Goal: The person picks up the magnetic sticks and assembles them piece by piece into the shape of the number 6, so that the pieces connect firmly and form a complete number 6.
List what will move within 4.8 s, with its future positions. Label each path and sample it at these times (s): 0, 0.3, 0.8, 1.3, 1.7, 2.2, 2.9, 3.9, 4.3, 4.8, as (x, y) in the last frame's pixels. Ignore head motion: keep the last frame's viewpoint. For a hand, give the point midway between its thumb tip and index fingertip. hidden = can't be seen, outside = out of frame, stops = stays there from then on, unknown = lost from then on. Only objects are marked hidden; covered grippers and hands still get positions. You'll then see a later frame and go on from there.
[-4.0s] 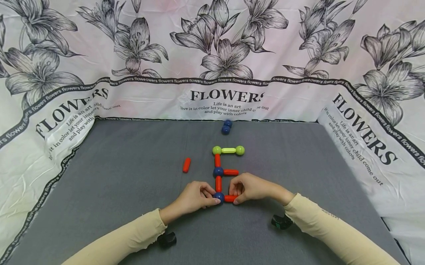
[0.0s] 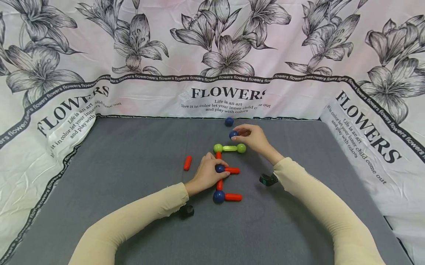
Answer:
blue magnetic ball: (234, 135) (238, 145) (243, 157) (244, 165) (245, 167) (245, 170) stops
left hand: (232, 170) (232, 170) (232, 169) (232, 169) (232, 168) (232, 168) (231, 169) (230, 168) (228, 167) (226, 181)
right hand: (236, 134) (240, 143) (246, 156) (247, 164) (246, 165) (247, 168) (247, 170) (247, 170) (243, 161) (217, 148)

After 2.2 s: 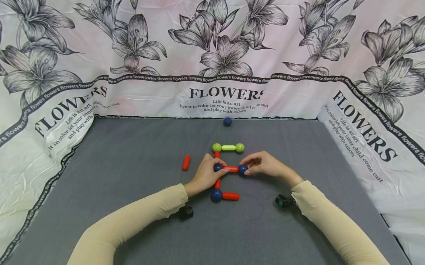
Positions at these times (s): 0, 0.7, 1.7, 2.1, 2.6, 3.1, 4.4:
left hand: (230, 168) (229, 168) (229, 168) (226, 167) (224, 180) (222, 191) (223, 193)
right hand: (246, 168) (245, 169) (245, 169) (241, 161) (216, 148) (193, 157) (190, 165)

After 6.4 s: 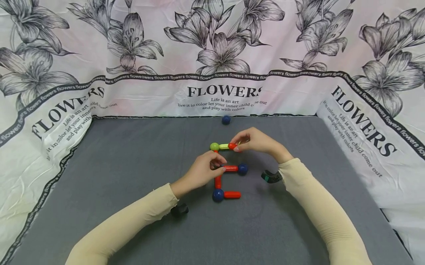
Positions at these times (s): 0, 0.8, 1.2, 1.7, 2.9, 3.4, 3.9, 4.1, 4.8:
red magnetic stick: (234, 146) (251, 159) (250, 167) (249, 176) (242, 181) stops
left hand: (228, 166) (245, 168) stops
right hand: (235, 148) (253, 157) (252, 164) (251, 173) (248, 178) (246, 179) (246, 179) (247, 179) (251, 171)

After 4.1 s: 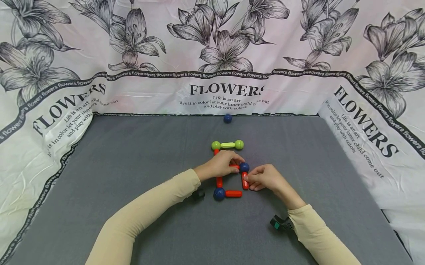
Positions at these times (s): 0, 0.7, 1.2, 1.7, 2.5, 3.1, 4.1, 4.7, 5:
blue magnetic ball: (228, 118) (228, 118) (228, 118) (228, 118) (228, 120) (229, 118) (246, 171) (251, 188) (249, 189)
left hand: (245, 166) (244, 163) (237, 177) (235, 193) stops
right hand: (248, 178) (252, 170) (251, 132) (237, 116) (230, 120) (231, 118) (249, 170) (253, 188) (252, 189)

